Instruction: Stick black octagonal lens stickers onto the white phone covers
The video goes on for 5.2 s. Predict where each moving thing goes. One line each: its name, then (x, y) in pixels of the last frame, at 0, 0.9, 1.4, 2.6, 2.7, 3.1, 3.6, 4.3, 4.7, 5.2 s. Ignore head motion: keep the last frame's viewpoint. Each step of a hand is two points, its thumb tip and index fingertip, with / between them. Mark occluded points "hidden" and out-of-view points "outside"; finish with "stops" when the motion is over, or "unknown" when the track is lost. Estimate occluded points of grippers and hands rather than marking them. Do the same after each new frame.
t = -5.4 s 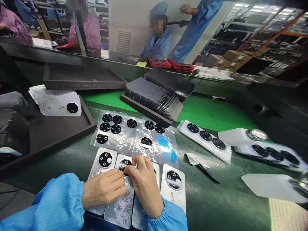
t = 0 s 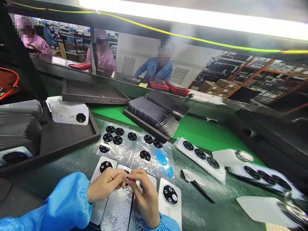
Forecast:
left hand: (127, 173)/(122, 188) (120, 192)/(119, 197) (121, 192)/(120, 196) (121, 193)/(119, 198) (121, 193)/(118, 198) (122, 192)/(119, 197) (122, 192)/(119, 197) (123, 191)/(120, 196) (120, 193)/(119, 197) (120, 194)/(119, 198)
right hand: (130, 179)/(127, 177) (139, 170)/(136, 166) (136, 171)/(133, 174) (131, 179)/(127, 181) (131, 179)/(127, 181) (132, 179)/(127, 181) (133, 178)/(127, 182) (139, 171)/(135, 174) (131, 178)/(128, 180) (132, 178)/(128, 181)

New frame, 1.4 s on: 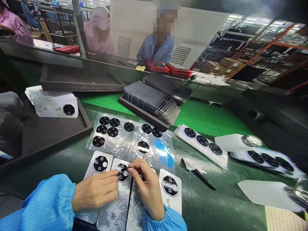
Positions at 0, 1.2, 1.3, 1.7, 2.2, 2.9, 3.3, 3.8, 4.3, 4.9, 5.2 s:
right hand: (131, 167)/(129, 170) (127, 175)/(122, 177) (127, 175)/(122, 177) (127, 175)/(123, 177) (128, 175)/(122, 178) (135, 167)/(130, 170) (127, 173)/(124, 176) stops

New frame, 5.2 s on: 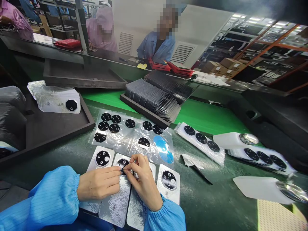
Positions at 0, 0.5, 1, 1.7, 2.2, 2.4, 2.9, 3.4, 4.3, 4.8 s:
left hand: (117, 184)/(115, 187) (118, 183)/(115, 188) (118, 182)/(117, 188) (119, 182)/(118, 187) (119, 181)/(118, 186) (119, 182)/(119, 187) (119, 182)/(118, 187) (119, 180)/(119, 184) (117, 174)/(125, 171) (118, 171)/(125, 170)
right hand: (129, 168)/(125, 170) (129, 169)/(125, 171) (138, 161)/(136, 163) (133, 167)/(129, 169) (133, 167)/(129, 169) (133, 167)/(129, 169) (133, 167)/(130, 169) (134, 166)/(130, 168) (135, 165)/(132, 166) (135, 164)/(132, 166)

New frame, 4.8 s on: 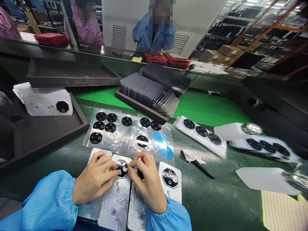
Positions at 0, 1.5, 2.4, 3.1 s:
left hand: (115, 174)/(122, 172) (114, 172)/(115, 176) (111, 177)/(113, 183) (113, 178)/(114, 183)
right hand: (132, 166)/(129, 168) (142, 156)/(141, 161) (142, 155)/(140, 155) (138, 156)/(137, 158)

